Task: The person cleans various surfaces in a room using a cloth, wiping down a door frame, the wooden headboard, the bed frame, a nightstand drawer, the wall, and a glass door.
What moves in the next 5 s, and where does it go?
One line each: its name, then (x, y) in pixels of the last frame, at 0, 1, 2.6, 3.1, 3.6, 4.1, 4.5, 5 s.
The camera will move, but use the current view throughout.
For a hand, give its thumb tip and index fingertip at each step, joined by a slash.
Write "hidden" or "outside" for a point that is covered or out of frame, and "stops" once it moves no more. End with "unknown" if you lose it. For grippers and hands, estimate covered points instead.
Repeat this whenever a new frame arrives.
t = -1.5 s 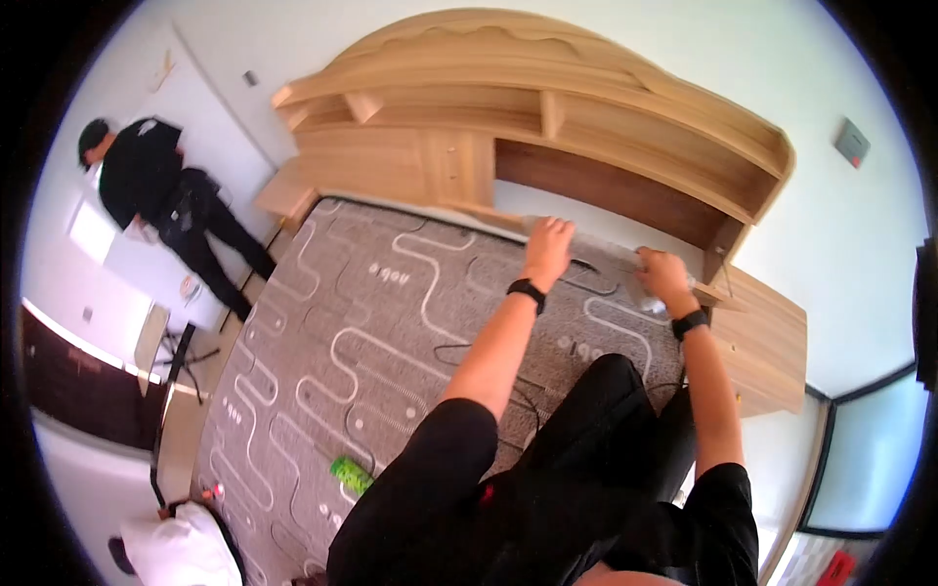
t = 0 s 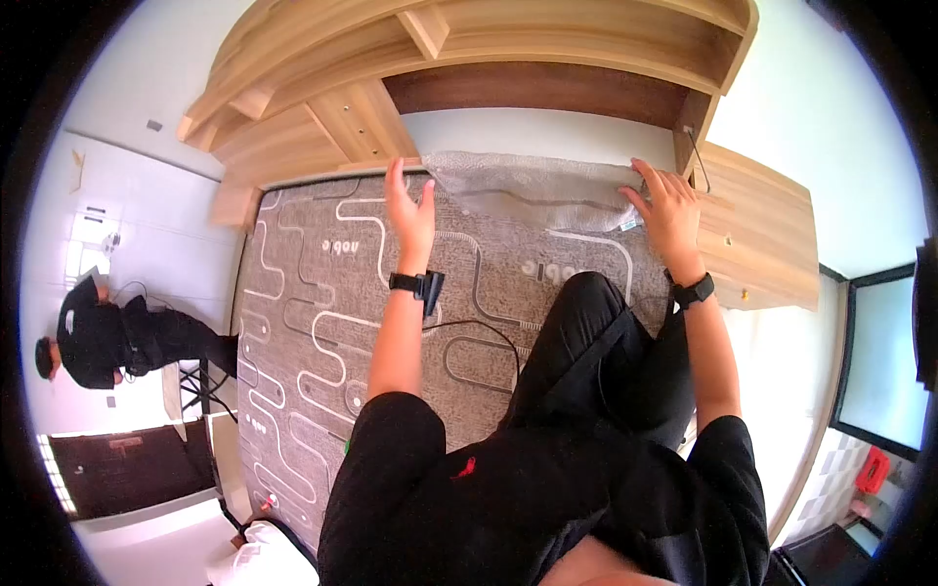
grey cloth: (531, 190) (538, 112) (493, 176) (499, 168) (527, 182) (564, 178) (574, 175) (580, 175)
left hand: (436, 179)/(408, 153) (367, 62)/(361, 38) (448, 175)/(449, 154) (447, 171)/(450, 146) (502, 171)/(513, 140) (545, 180)/(554, 150) stops
right hand: (625, 187)/(638, 155) (726, 89)/(721, 57) unknown

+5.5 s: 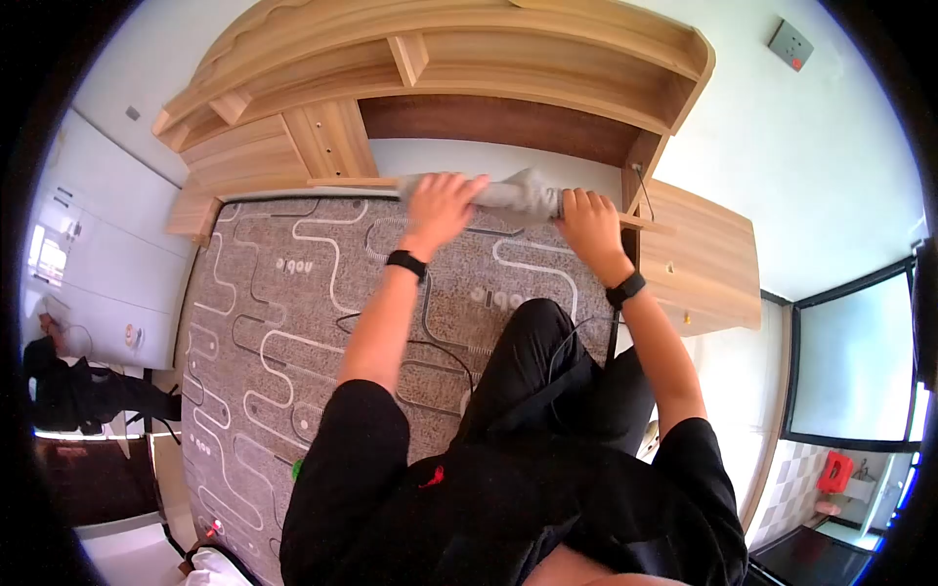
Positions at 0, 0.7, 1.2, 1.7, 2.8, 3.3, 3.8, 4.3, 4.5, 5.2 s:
grey cloth: (501, 195) (437, 194) (598, 216) (535, 208) (597, 209) (609, 207) (529, 179) (524, 203) (530, 207) (523, 122)
left hand: (451, 202)/(463, 175) (413, 187)/(412, 170) (594, 222)/(604, 198) (483, 203)/(513, 184) (566, 225)/(582, 203) (542, 181)/(563, 155) (456, 175)/(460, 162) (471, 203)/(462, 170) (464, 200)/(464, 167) (427, 101)/(440, 82)
right hand: (538, 218)/(557, 193) (528, 204)/(526, 197) (644, 240)/(645, 214) (603, 230)/(615, 202) (668, 222)/(662, 220) (673, 214)/(676, 204) (608, 197)/(607, 184) (621, 237)/(601, 198) (610, 240)/(602, 200) (631, 132)/(629, 127)

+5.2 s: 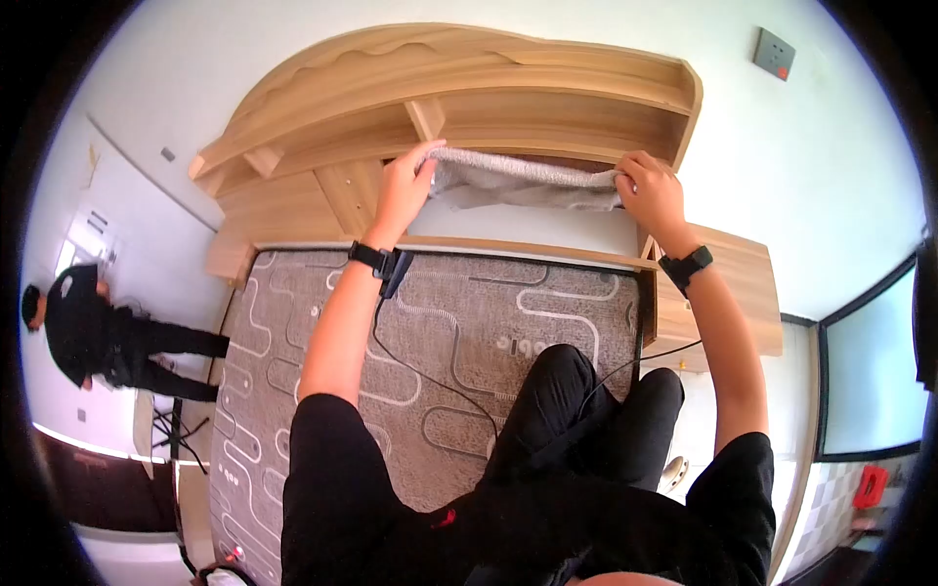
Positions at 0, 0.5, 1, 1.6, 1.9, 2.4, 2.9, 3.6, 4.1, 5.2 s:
grey cloth: (522, 179) (548, 208) (530, 258) (472, 249) (381, 247) (387, 250) (406, 250) (530, 246) (530, 251) (573, 256)
left hand: (437, 167)/(446, 149) (443, 192)/(454, 181) (499, 251)/(497, 238) (431, 253)/(433, 234) (370, 247)/(369, 230) (373, 246)/(365, 236) (400, 254)/(380, 233) (584, 285)/(573, 240) (532, 278)/(531, 236) (585, 286)/(600, 252)
right hand: (621, 174)/(619, 168) (652, 193)/(649, 185) (579, 265)/(586, 242) (480, 256)/(490, 244) (409, 241)/(407, 237) (400, 250)/(406, 239) (427, 251)/(429, 237) (585, 264)/(586, 244) (553, 262)/(567, 245) (622, 269)/(623, 244)

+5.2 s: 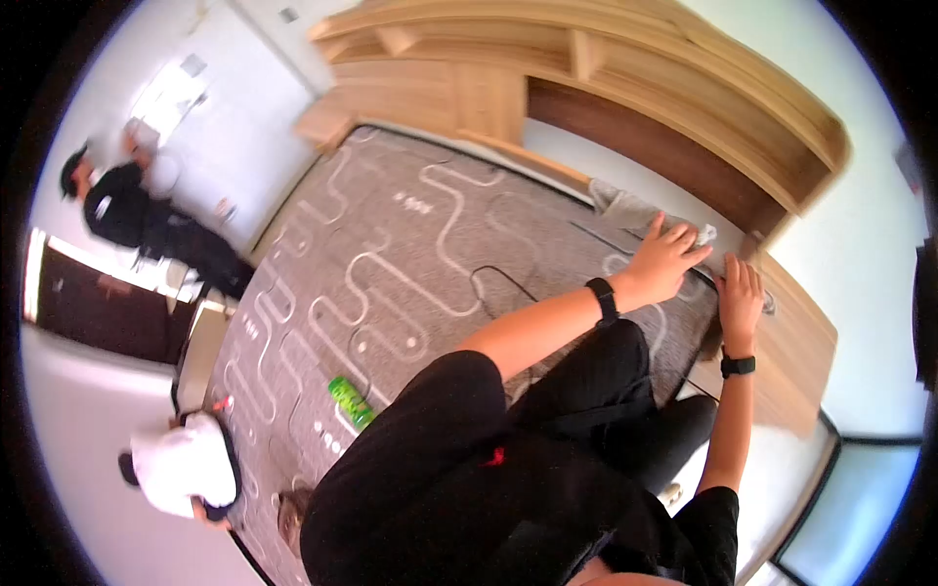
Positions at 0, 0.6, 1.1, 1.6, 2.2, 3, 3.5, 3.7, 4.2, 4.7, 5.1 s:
grey cloth: (674, 234) (684, 236) (667, 232) (692, 242) (608, 192) (701, 248) (590, 189) (574, 180) (642, 184) (683, 245) (660, 229)
left hand: (675, 268)/(703, 242) (685, 261)/(714, 235) (642, 229)/(666, 205) (701, 259)/(724, 243) (587, 192)/(595, 183) (708, 263)/(720, 245) (566, 186)/(585, 167) (543, 179)/(562, 154) (580, 149)/(612, 136) (629, 210)/(654, 207) (588, 199)/(626, 193)
right hand: (713, 269)/(723, 246) (714, 267)/(735, 254) (678, 244)/(692, 228) (749, 282)/(753, 266) (611, 195)/(621, 181) (728, 272)/(746, 257) (594, 198)/(610, 182) (593, 191)/(597, 170) (700, 206)/(697, 183) (724, 289)/(723, 245) (689, 251)/(699, 230)

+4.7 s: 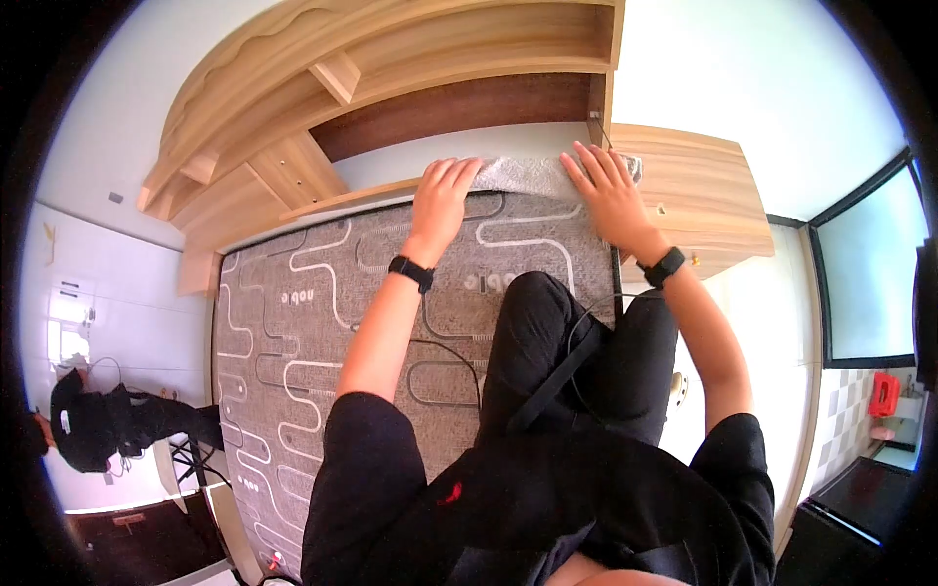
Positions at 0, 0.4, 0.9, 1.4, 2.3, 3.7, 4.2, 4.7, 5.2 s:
grey cloth: (528, 176) (494, 178) (475, 176) (530, 206) (542, 148) outside outside outside outside
left hand: (458, 180)/(478, 161) (415, 196)/(442, 168) (425, 218)/(426, 175) (476, 269)/(478, 242) (483, 161)/(493, 127) (563, 7)/outside (513, 4)/outside (523, 10)/outside (568, 1)/outside
right hand: (596, 189)/(565, 150) (534, 178)/(533, 153) (531, 173)/(498, 153) (542, 221)/(520, 205) (627, 189)/(608, 163) outside outside outside outside

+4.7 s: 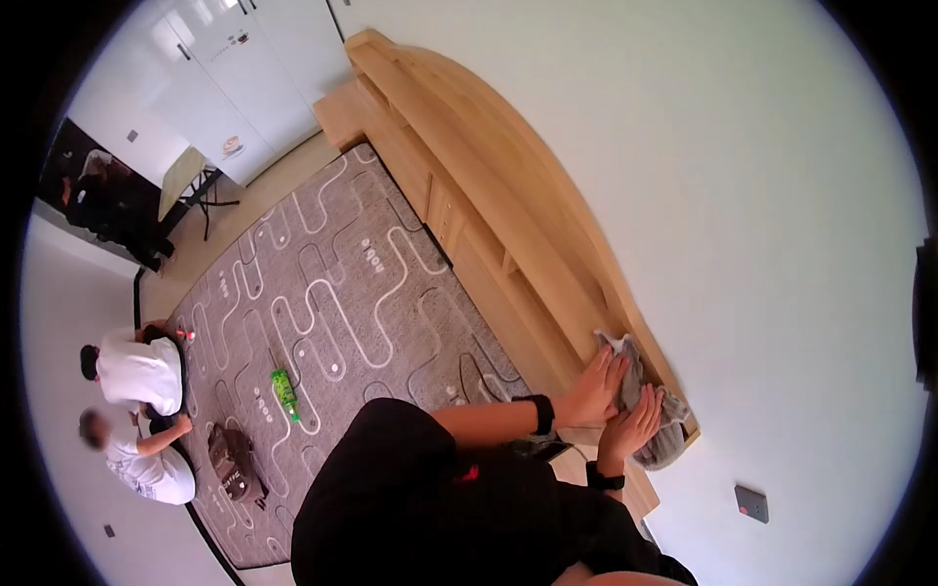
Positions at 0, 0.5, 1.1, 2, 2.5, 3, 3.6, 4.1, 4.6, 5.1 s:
grey cloth: (645, 398) (644, 441) (608, 375) (574, 278) (517, 457) (424, 565) outside outside (362, 574) (291, 504)
left hand: (614, 398)/(623, 348) (615, 440)/(635, 422) (579, 354)/(582, 330) (551, 271)/(551, 244) (500, 454)/(493, 427) (409, 557)/(408, 547) outside outside (362, 578)/(345, 568) (288, 515)/(286, 508)
right hand: (635, 399)/(647, 378) (645, 458)/(648, 446) (624, 409)/(634, 388) (554, 311)/(569, 283) (530, 480)/(518, 460) (429, 574)/(414, 561) outside outside (366, 564)/(360, 560) (300, 520)/(290, 512)

